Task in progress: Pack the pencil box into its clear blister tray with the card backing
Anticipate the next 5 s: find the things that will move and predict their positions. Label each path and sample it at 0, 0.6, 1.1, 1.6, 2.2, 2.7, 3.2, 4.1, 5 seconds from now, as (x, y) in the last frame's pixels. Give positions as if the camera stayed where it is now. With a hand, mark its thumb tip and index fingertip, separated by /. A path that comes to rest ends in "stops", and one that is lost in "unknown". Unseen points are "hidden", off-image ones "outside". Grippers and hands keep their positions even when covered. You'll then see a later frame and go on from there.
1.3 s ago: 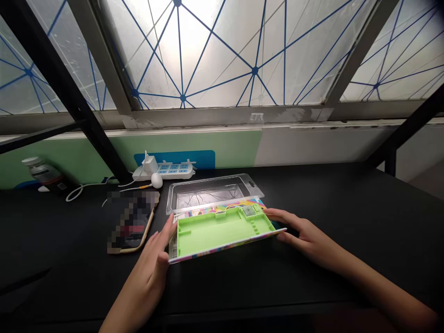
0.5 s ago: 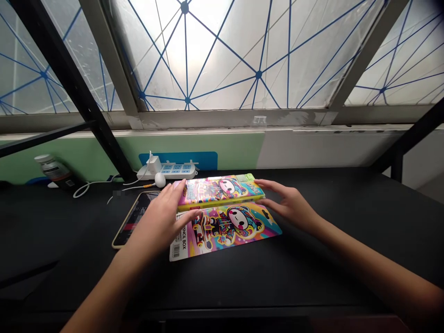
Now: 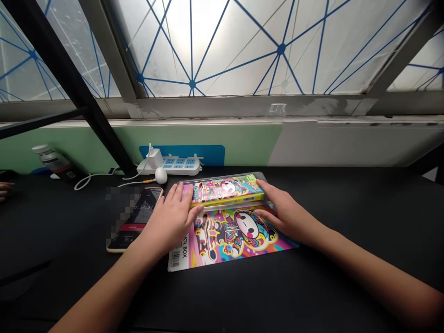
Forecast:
green cartoon pencil box: (222, 191) (222, 192) (212, 189) (211, 196) (217, 205) (219, 210) (219, 211) (226, 221) hidden
clear plastic blister tray: (225, 205) (224, 191) (216, 188) (215, 195) (217, 206) (220, 212) (219, 211) (224, 221) hidden
colorful printed backing card: (229, 237) (229, 237) (237, 254) (255, 267) (297, 223) (314, 222) (320, 218) (294, 231) (249, 223)
left hand: (200, 206)/(190, 187) (223, 210)/(216, 186) (211, 203)/(207, 184) (210, 201)/(208, 193) (213, 208)/(215, 196) (217, 214)/(219, 203) (218, 215)/(219, 203) (234, 228)/(237, 209) (178, 180)/(200, 179)
right hand: (256, 209)/(254, 183) (244, 276)/(226, 234) (246, 243)/(242, 221) (260, 218)/(271, 218) (270, 198)/(271, 198) (277, 197)/(285, 202) (283, 195)/(292, 198) (262, 201)/(269, 206) (218, 215)/(226, 206)

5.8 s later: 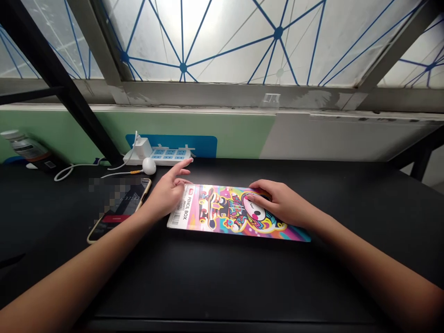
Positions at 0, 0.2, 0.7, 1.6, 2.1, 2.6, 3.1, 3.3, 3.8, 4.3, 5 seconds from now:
green cartoon pencil box: hidden hidden (226, 179) (219, 197) (224, 195) (222, 193) (217, 209) hidden hidden hidden (201, 205)
clear plastic blister tray: hidden hidden (227, 179) (221, 199) (226, 196) (224, 193) (217, 210) hidden hidden hidden (200, 197)
colorful printed backing card: (236, 211) (235, 211) (225, 199) (221, 220) (226, 215) (225, 185) (218, 194) (220, 198) (223, 198) (243, 199) (262, 195)
left hand: (187, 183)/(191, 161) (187, 180)/(182, 165) (168, 163)/(190, 174) (206, 211)/(205, 183) (202, 209)/(210, 180) (199, 196)/(202, 184) (204, 211)/(204, 196) (202, 210)/(206, 197) (212, 219)/(206, 180) (211, 218)/(204, 182) (214, 216)/(209, 181)
right hand: (249, 196)/(250, 195) (249, 196)/(250, 194) (258, 189)/(265, 187) (240, 222)/(249, 227) (251, 196)/(252, 177) (255, 199)/(254, 189) (244, 208)/(238, 195) (244, 209)/(235, 197) (234, 234)/(223, 201) (267, 221)/(255, 207) (237, 229)/(228, 197)

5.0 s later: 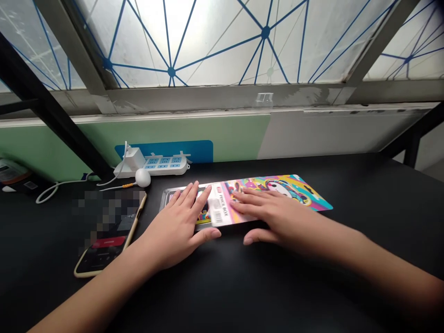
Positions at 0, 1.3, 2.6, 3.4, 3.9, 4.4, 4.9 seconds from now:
green cartoon pencil box: (204, 216) (202, 190) (208, 191) (205, 191) (205, 192) (209, 192) (210, 210)
clear plastic blister tray: (201, 207) (204, 190) (211, 190) (205, 191) (204, 192) (208, 192) (208, 192)
colorful printed backing card: (267, 199) (277, 203) (225, 231) (220, 235) stops
left hand: (219, 228)/(209, 189) (195, 198)/(194, 183) (202, 205)/(200, 185) (199, 204)/(199, 185) (199, 203)/(199, 184) (190, 197)/(187, 173) (169, 226)/(174, 210)
right hand: (246, 241)/(232, 205) (273, 226)/(247, 216) (181, 274)/(181, 249) (226, 182)/(228, 181) (229, 198)/(228, 178) (233, 201)/(238, 185) (264, 217)/(255, 205)

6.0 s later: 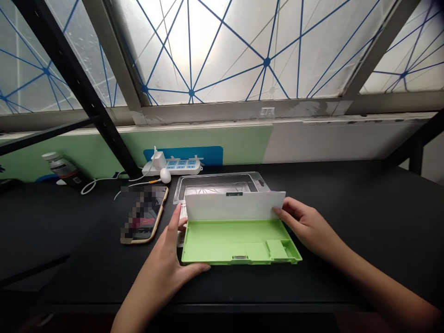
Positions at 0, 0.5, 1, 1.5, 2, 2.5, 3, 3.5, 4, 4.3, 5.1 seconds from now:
green cartoon pencil box: (239, 237) (235, 231) (231, 220) (228, 225) (229, 222) (231, 222) (235, 224) (233, 224) (217, 178) (220, 186) (219, 185)
colorful printed backing card: (182, 211) (182, 211) (182, 211) (182, 211) (182, 211) (182, 211) (182, 211) (182, 211) (182, 211) (182, 211) (232, 216)
left hand: (200, 257)/(177, 206) (193, 241)/(190, 221) (195, 237)/(188, 216) (196, 246)/(182, 210) (191, 239)/(195, 214) (194, 241)/(189, 214) (180, 245)/(187, 212) (193, 242)/(180, 208) (196, 185)/(189, 165) (197, 195)/(191, 183) (222, 201)/(213, 181)
right hand: (275, 208)/(270, 212) (276, 237)/(269, 215) (267, 215)/(265, 207) (226, 211)/(229, 212) (229, 205)/(229, 202) (294, 289)/(263, 216) (283, 235)/(271, 207) (278, 239)/(272, 204) (247, 188)/(249, 170) (251, 192)/(248, 183) (249, 254)/(228, 216)

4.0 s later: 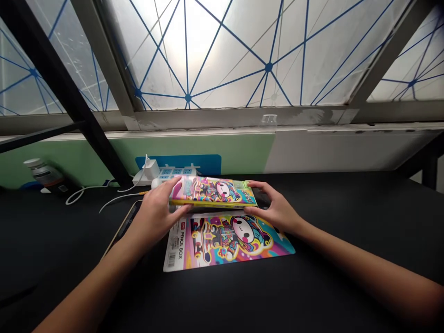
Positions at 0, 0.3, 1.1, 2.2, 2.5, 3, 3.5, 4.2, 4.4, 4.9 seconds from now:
green cartoon pencil box: (212, 192) (215, 201) (215, 199) (208, 214) (210, 215) (213, 222) (213, 222) (221, 228) (225, 230) (232, 227)
clear plastic blister tray: (215, 209) (215, 209) (217, 197) (210, 213) (212, 215) (217, 221) (220, 220) (225, 225) (230, 227) (237, 223)
colorful printed backing card: (225, 240) (225, 240) (229, 242) (280, 230) (278, 227) (297, 224) (308, 223) (308, 236) (305, 239) (315, 237)
left hand: (188, 201)/(181, 177) (189, 213)/(184, 196) (218, 219)/(209, 194) (207, 216)/(202, 202) (207, 218)/(210, 201) (212, 225)/(213, 208) (211, 226)/(217, 207) (223, 234)/(225, 215) (230, 237)/(234, 217) (193, 197)/(203, 191)
right hand: (246, 205)/(249, 183) (251, 208)/(247, 198) (248, 292)/(224, 238) (269, 202)/(278, 211) (260, 204)/(260, 202) (270, 205)/(272, 205) (264, 207)/(269, 206) (258, 211)/(263, 212) (253, 213)/(259, 215) (272, 215)/(279, 216)

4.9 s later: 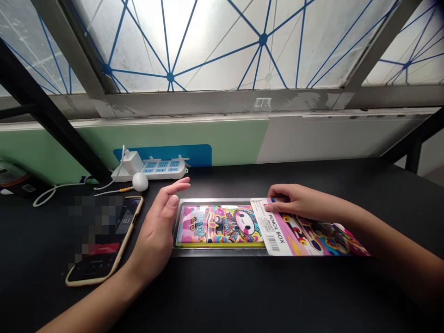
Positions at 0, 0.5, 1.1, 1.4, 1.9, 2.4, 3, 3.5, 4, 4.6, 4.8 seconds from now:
green cartoon pencil box: (222, 226) (205, 228) hidden hidden hidden (220, 193) (218, 213) (220, 218) (220, 215) (219, 212) (215, 213)
clear plastic blister tray: (226, 227) (205, 229) hidden hidden hidden (222, 193) (220, 216) (222, 221) (222, 218) (220, 211) (218, 211)
colorful printed backing card: (311, 228) (280, 226) (233, 223) (236, 221) (234, 228) (223, 213) (223, 238) (226, 244) (225, 240) (221, 189) (219, 189)
left hand: (176, 194)/(189, 186) (142, 188)/(168, 177) (169, 200)/(166, 182) (177, 203)/(171, 187) (173, 200)/(171, 188) (150, 182)/(178, 190) (200, 221)/(203, 206) (206, 241)/(204, 204) (204, 235)/(207, 200) (200, 220)/(191, 180) (201, 225)/(193, 186)
right hand: (266, 208)/(273, 208) (230, 207)/(234, 200) (223, 202)/(229, 191) (256, 192)/(258, 196) (251, 203)/(260, 201) (258, 203)/(275, 194) (259, 229)/(253, 228) (250, 229)/(251, 235) (250, 236)/(242, 196) (254, 222)/(245, 191) (251, 223)/(245, 197)

